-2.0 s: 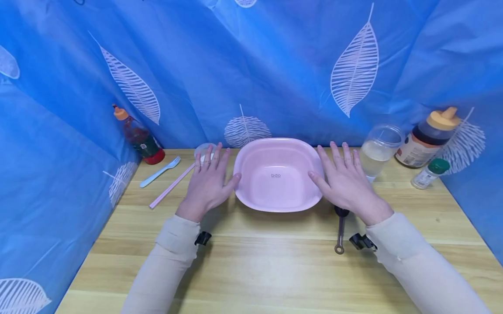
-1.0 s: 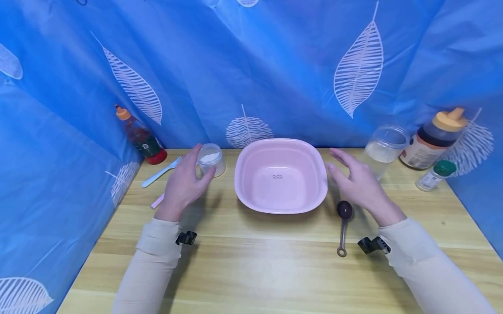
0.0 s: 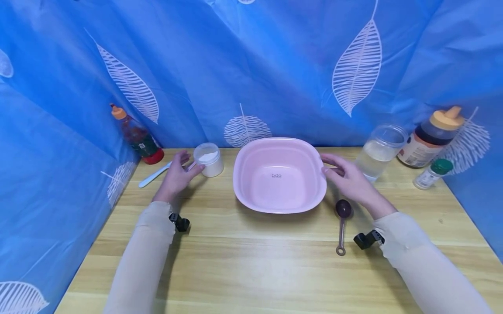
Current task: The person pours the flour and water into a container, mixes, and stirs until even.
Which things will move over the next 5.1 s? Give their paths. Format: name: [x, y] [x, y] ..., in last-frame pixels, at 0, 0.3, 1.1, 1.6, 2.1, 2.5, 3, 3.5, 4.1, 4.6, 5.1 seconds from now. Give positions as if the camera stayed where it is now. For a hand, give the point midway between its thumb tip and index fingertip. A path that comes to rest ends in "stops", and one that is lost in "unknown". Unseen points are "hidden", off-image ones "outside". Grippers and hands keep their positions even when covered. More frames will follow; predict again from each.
small clear plastic jar of flour: [208, 160] [209, 159] [208, 160] [208, 159] [217, 156] [225, 157] [236, 157] [247, 159] [255, 161] [259, 163] [259, 163]
left hand: [193, 157] [201, 156] [204, 158] [204, 156] [213, 158] [223, 160] [236, 160] [244, 160] [252, 163] [258, 164] [259, 166]

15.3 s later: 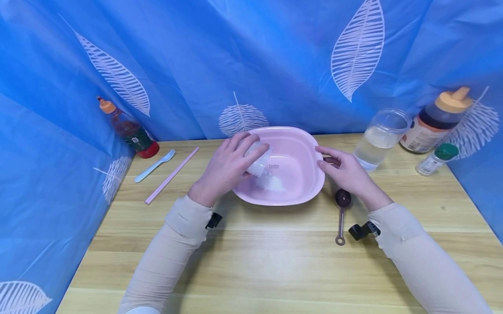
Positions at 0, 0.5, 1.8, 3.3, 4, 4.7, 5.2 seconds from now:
small clear plastic jar of flour: [256, 158] [257, 159] [257, 159] [257, 159] [256, 156] [246, 148] [238, 146]
left hand: [260, 163] [260, 163] [262, 164] [262, 161] [257, 159] [245, 149] [236, 143]

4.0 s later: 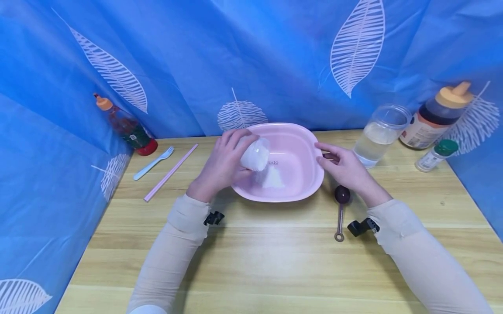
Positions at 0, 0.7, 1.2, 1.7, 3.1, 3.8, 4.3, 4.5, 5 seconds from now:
small clear plastic jar of flour: [255, 154] [244, 145] [236, 143] [219, 143] [200, 157] stops
left hand: [256, 156] [244, 147] [234, 140] [214, 140] [195, 153] [188, 154] [174, 156] [177, 158] [205, 164]
right hand: [318, 149] [317, 150] [318, 150] [318, 150] [328, 156] [352, 159] [378, 158] [386, 156] [404, 148]

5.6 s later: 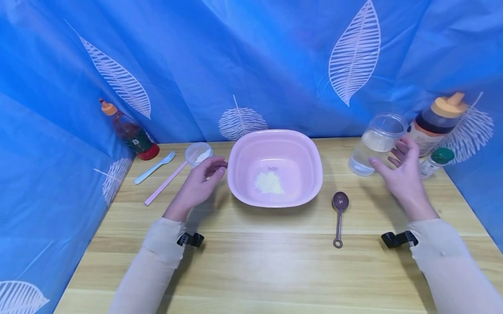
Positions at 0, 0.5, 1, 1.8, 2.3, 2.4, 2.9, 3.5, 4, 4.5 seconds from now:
tall clear plastic cup of water: [377, 145] [377, 145] [376, 145] [369, 153] [359, 158] [356, 158] [343, 159] [334, 161] stops
right hand: [391, 144] [381, 138] [378, 137] [366, 146] [356, 153] [354, 154] [343, 159] [337, 163] stops

